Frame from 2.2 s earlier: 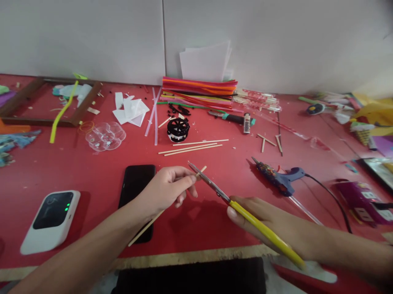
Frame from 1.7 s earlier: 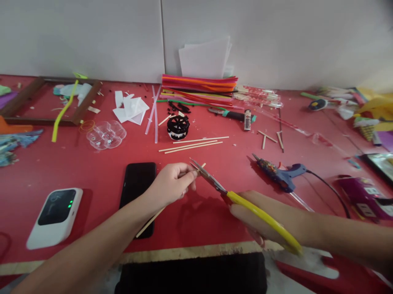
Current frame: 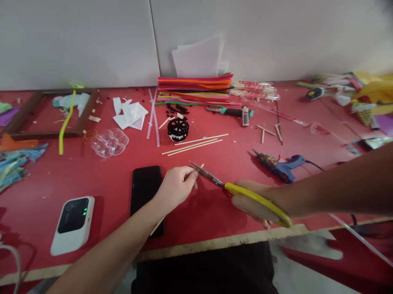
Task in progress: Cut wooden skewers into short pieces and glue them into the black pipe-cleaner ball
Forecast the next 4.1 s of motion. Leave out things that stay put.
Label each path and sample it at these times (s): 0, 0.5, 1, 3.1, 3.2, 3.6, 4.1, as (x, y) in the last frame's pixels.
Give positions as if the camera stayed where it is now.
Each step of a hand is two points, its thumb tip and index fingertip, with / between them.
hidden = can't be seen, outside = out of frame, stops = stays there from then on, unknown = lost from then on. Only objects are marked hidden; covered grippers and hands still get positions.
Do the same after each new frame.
scissors with yellow and red handles: (228, 187) (227, 187) hidden hidden (243, 190) (247, 196) (247, 198)
wooden skewer: (173, 204) (174, 204) (182, 194) (207, 187) (209, 189) (218, 201) (206, 182)
left hand: (197, 173)/(195, 189) (195, 174)/(195, 188) (197, 176)/(194, 180) (215, 189)/(215, 208) (215, 189)/(215, 207) (224, 202)/(222, 225) (200, 186)/(204, 203)

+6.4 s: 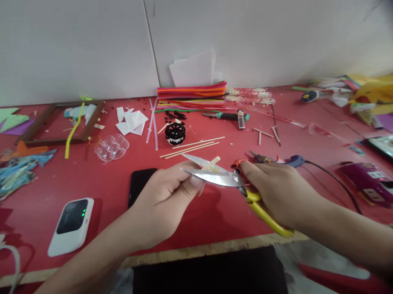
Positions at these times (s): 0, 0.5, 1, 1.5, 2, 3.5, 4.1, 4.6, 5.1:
scissors with yellow and red handles: (242, 185) (234, 184) (227, 184) (220, 184) (229, 189) (224, 186) stops
wooden skewer: (198, 174) (191, 156) (191, 160) (176, 159) (151, 143) (159, 197) (167, 184) (162, 192) (157, 192)
left hand: (201, 175)/(201, 197) (185, 165)/(190, 160) (188, 167)/(189, 180) (178, 159)/(179, 162) (153, 144)/(157, 151) (191, 183)/(199, 183) (196, 188)/(201, 194) (198, 185)/(204, 191) (190, 195)/(194, 207)

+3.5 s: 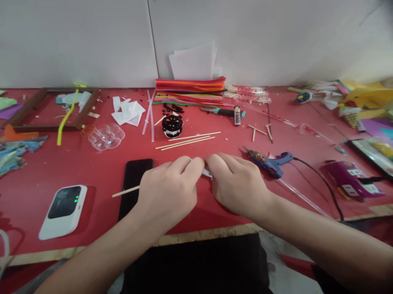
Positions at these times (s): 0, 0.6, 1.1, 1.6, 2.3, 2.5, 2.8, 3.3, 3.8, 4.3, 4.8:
wooden skewer: (154, 183) (163, 172) (158, 178) (152, 179) (175, 194) (190, 174) (180, 141) (179, 131) (182, 136) (190, 149) (214, 118)
wooden skewer: (188, 143) (188, 143) (188, 143) (188, 143) (188, 143) (188, 143) (188, 143) (188, 143) (188, 143) (186, 137) (172, 144)
left hand: (186, 171)/(193, 172) (190, 177)/(195, 183) (192, 173)/(198, 179) (184, 182)/(187, 194) (178, 141)/(187, 142) (176, 143)/(173, 143) (155, 131)/(150, 133) (158, 139)/(153, 137) (167, 144)/(164, 144) (165, 138)/(161, 139) (151, 130)/(144, 134)
right hand: (219, 170)/(210, 176) (222, 175)/(220, 187) (230, 174)/(217, 182) (222, 185)/(218, 198) (216, 165)/(215, 156) (209, 155)/(210, 150) (208, 154)/(205, 155) (207, 136)/(203, 137) (211, 135)/(207, 138) (206, 140)/(202, 139) (225, 128)/(220, 128)

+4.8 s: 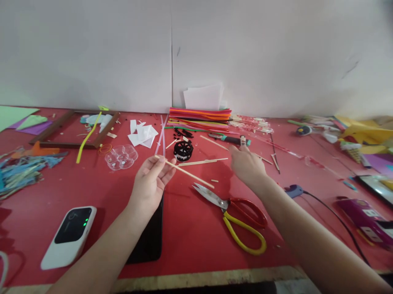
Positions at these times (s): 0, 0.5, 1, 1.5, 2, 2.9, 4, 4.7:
wooden skewer: (185, 171) (194, 213) (217, 229) (215, 224) (220, 227) (216, 233) (206, 232) (179, 229)
short wooden skewer piece: (214, 180) (213, 183) (211, 185) (209, 188) (209, 188) (208, 190) hidden (215, 179)
left hand: (167, 158)/(160, 160) (182, 173)/(182, 171) (219, 189)/(208, 187) (214, 190)/(206, 189) (213, 193)/(207, 190) (211, 192)/(210, 193) (211, 191)/(205, 194) (198, 177)/(197, 182)
right hand: (233, 156)/(227, 155) (215, 180)/(213, 179) (221, 177)/(214, 171) (208, 192)/(205, 188) (207, 192)/(206, 187) (207, 199)/(208, 192) (203, 197)/(200, 191) (216, 180)/(212, 175)

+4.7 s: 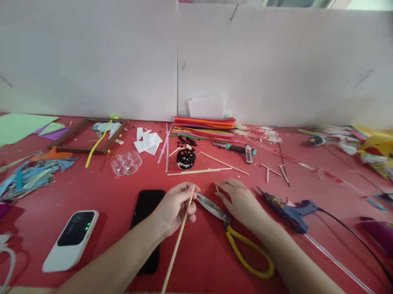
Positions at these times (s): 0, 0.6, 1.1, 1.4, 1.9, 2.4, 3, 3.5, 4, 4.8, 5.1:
scissors with yellow and red handles: (229, 224) (229, 224) (233, 214) (252, 238) (245, 255) (242, 258) (239, 254) (237, 257) (239, 253) (238, 242) (246, 221)
wooden skewer: (177, 241) (175, 173) (184, 204) (188, 212) (179, 230) (177, 236) (175, 234) (173, 231) (176, 227) stops
left hand: (199, 187)/(197, 191) (174, 174)/(181, 170) (182, 204)/(198, 201) (200, 223)/(207, 201) outside/(215, 249) outside/(217, 264) outside/(212, 262) outside/(198, 272) (231, 263)/(189, 263) (228, 246)/(206, 244) (218, 239)/(184, 250)
right hand: (219, 190)/(215, 185) (259, 244)/(248, 229) (233, 225)/(233, 217) (241, 247)/(244, 226) (243, 259)/(247, 248) (243, 259)/(245, 247) (237, 257)/(245, 243) (236, 260)/(239, 245) (228, 256)/(240, 241) (230, 240)/(243, 234) (235, 226)/(256, 230)

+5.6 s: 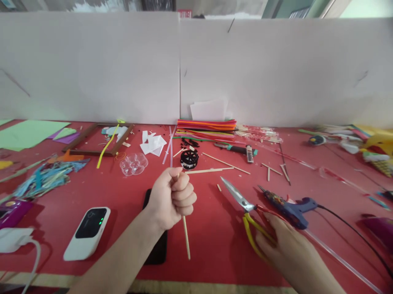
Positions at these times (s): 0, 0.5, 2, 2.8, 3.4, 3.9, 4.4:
wooden skewer: (184, 216) (190, 220) (212, 238) (219, 238) (226, 231) (233, 226) (257, 202)
short wooden skewer piece: (219, 188) (219, 188) (214, 193) (210, 195) (209, 195) (209, 192) (208, 190)
left hand: (185, 169)/(171, 191) (198, 181)/(195, 182) (216, 197)/(210, 193) (217, 200)/(206, 199) (217, 200)/(208, 200) (214, 199)/(210, 193) (207, 187)/(202, 187)
right hand: (258, 227)/(259, 216) (250, 216)/(247, 216) (213, 194)/(214, 188) (213, 198)/(209, 192) (213, 199)/(209, 195) (215, 202)/(206, 196) (210, 204)/(209, 205)

